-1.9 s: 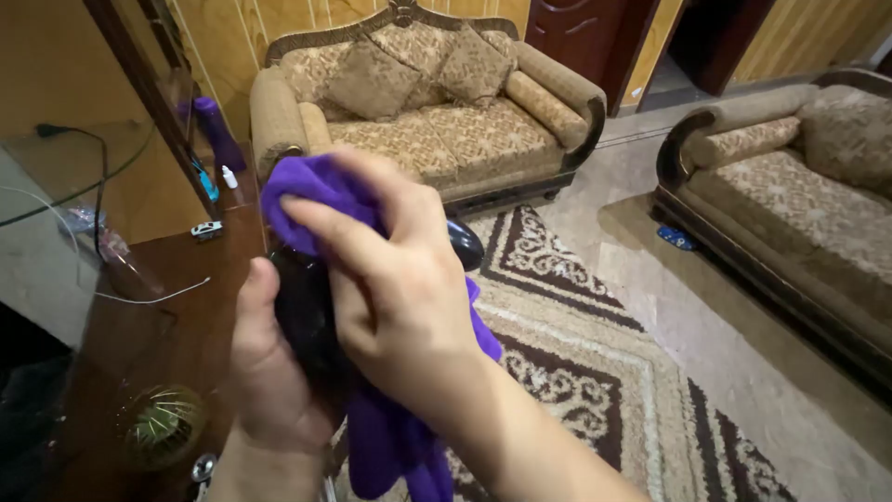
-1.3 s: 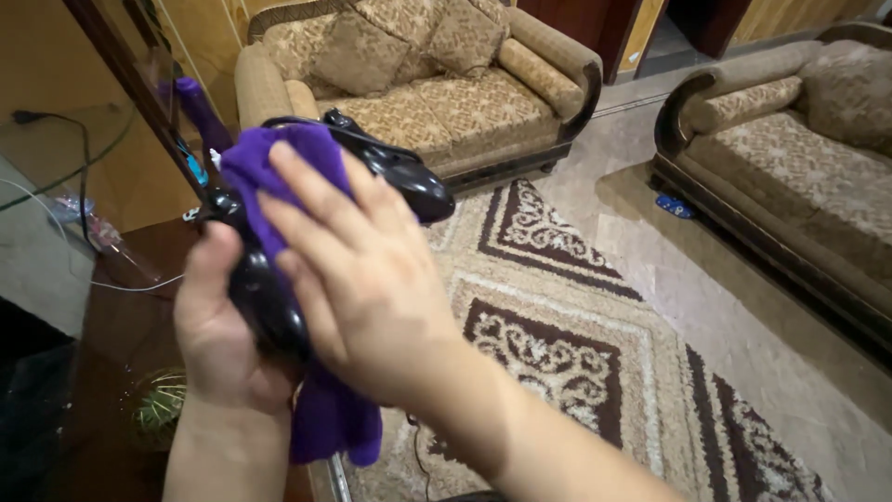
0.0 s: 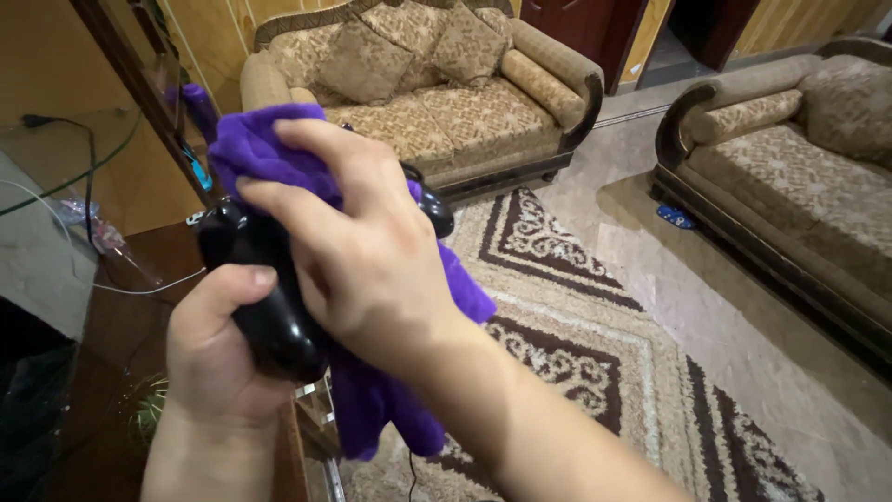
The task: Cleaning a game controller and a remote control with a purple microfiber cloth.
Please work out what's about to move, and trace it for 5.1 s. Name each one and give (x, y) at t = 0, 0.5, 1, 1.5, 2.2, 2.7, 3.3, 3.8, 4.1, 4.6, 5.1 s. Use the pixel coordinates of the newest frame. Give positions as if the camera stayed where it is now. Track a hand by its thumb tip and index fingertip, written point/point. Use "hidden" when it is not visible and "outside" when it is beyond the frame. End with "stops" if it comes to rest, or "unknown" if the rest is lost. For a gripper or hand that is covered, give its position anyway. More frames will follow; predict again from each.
black wired game controller: (309, 244) (289, 236) (265, 228) (288, 244) (313, 260) (301, 237) (300, 226) (313, 211) (316, 220) (337, 234) (326, 226)
purple microfiber cloth: (348, 272) (331, 275) (328, 262) (357, 263) (387, 308) (394, 311) (380, 292) (396, 273) (396, 282) (403, 245) (370, 269)
left hand: (257, 271)/(296, 225) (255, 250)/(282, 211) (231, 244)/(267, 208) (272, 279)/(282, 198) (286, 291)/(325, 226) (254, 289)/(300, 222) (266, 256)/(289, 214) (320, 220)/(281, 184) (300, 211)/(279, 196) (308, 223)/(296, 200) (312, 211)/(290, 197)
right hand: (292, 240)/(248, 184) (292, 220)/(292, 194) (309, 209)/(293, 168) (323, 194)/(296, 158) (371, 188)/(370, 164) (359, 241)/(375, 194) (383, 190)/(380, 187) (371, 197)/(402, 158) (431, 163)/(428, 160) (304, 230)/(310, 152) (331, 196)/(307, 128)

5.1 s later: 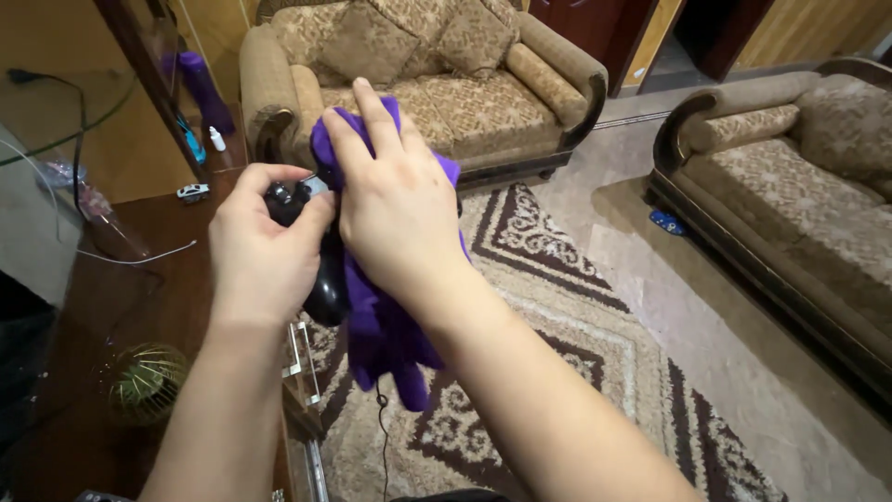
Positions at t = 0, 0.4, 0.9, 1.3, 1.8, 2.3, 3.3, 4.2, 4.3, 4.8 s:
black wired game controller: (341, 212) (336, 215) (348, 215) (328, 201) (391, 259) (404, 252) (406, 306) (440, 327) (442, 337) (439, 375)
purple microfiber cloth: (387, 258) (393, 239) (396, 260) (391, 239) (406, 404) outside stops
left hand: (329, 195)/(308, 180) (314, 189)/(294, 174) (340, 195)/(316, 183) (291, 176)/(285, 177) (381, 253)/(359, 221) (396, 237)/(375, 210) (400, 297)/(383, 277) (442, 327)/(414, 311) (442, 340)/(416, 324) (442, 376)/(415, 364)
right hand: (350, 182)/(331, 111) (362, 222)/(339, 152) (358, 186)/(338, 126) (341, 255)/(319, 202) (437, 185)/(411, 149) (403, 188)/(392, 166) (407, 289)/(410, 246) (467, 333)/(466, 290) (472, 342)/(471, 299) (470, 389)/(465, 346)

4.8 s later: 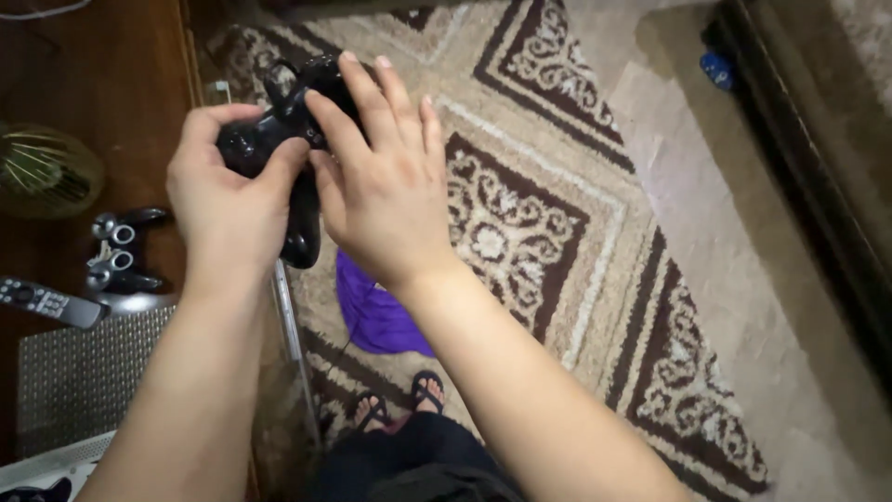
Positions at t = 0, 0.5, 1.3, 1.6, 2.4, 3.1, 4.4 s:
black wired game controller: (300, 139) (306, 217) (339, 255) (342, 260) (352, 268) (350, 285) (350, 302)
left hand: (302, 142)/(260, 117) (300, 224)/(270, 204) (339, 259)/(313, 247) (340, 266)/(316, 257) (347, 273)/(326, 263) (348, 288)/(330, 280) (350, 310)/(334, 300)
right hand: (324, 160)/(316, 96) (328, 238)/(326, 192) (353, 268)/(354, 232) (358, 274)/(361, 240) (377, 280)/(381, 251) (367, 299)/(371, 274) (372, 356)/(375, 321)

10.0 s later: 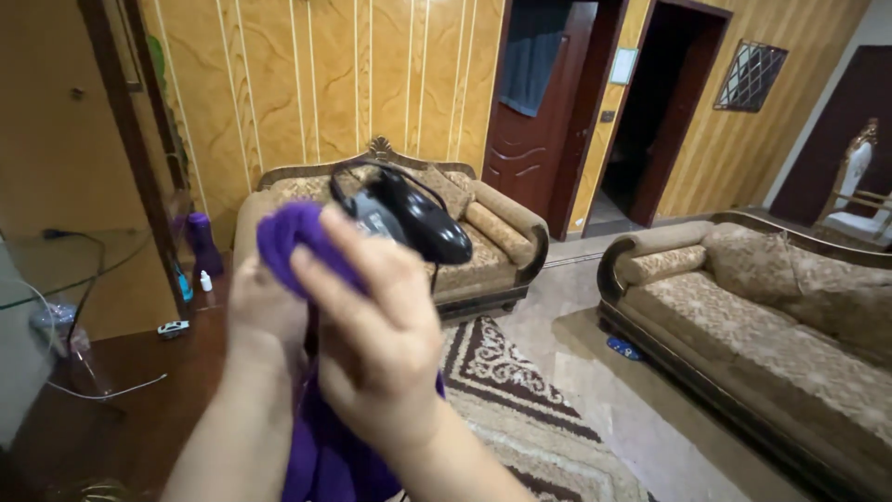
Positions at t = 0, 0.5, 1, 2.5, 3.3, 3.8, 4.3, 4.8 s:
black wired game controller: (374, 237) (363, 270) (327, 237) (384, 245) (381, 259) (368, 246) (362, 242) (362, 257)
purple microfiber cloth: (337, 363) (362, 348) (300, 355) (350, 333) (370, 347) (363, 358) (359, 352) (378, 355)
left hand: (274, 239)/(311, 238) (272, 258)/(319, 243) (251, 242)/(266, 225) (295, 216)/(338, 204) (296, 240)/(332, 235) (267, 228)/(314, 227) (261, 226)/(311, 225) (280, 235)/(326, 232)
right hand: (328, 310)/(294, 254) (297, 252)/(300, 210) (282, 359)/(281, 273) (345, 264)/(321, 208) (375, 294)/(336, 235) (372, 298)/(337, 246) (363, 312)/(320, 263) (383, 292)/(358, 245)

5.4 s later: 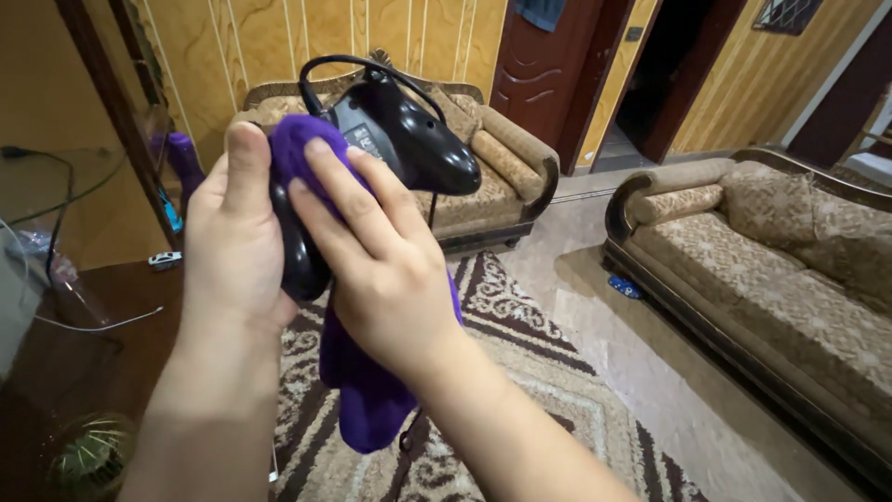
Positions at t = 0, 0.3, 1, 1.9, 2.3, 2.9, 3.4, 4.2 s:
black wired game controller: (355, 160) (347, 180) (323, 170) (334, 181) (347, 162) (322, 144) (354, 219) (351, 224)
purple microfiber cloth: (362, 286) (375, 271) (383, 292) (412, 292) (410, 244) (377, 334) (418, 304) (389, 293)
left hand: (229, 131)/(293, 132) (262, 145)/(305, 147) (273, 150)/(274, 151) (275, 168)/(285, 155) (364, 183)/(314, 160) (304, 174)/(342, 153) (374, 264)/(381, 173) (350, 257)/(356, 192)
right hand: (350, 238)/(301, 178) (379, 203)/(345, 135) (385, 230)/(350, 172) (394, 183)/(423, 132) (395, 196)/(450, 142) (362, 278)/(340, 246) (398, 178)/(357, 126) (395, 232)/(352, 187)

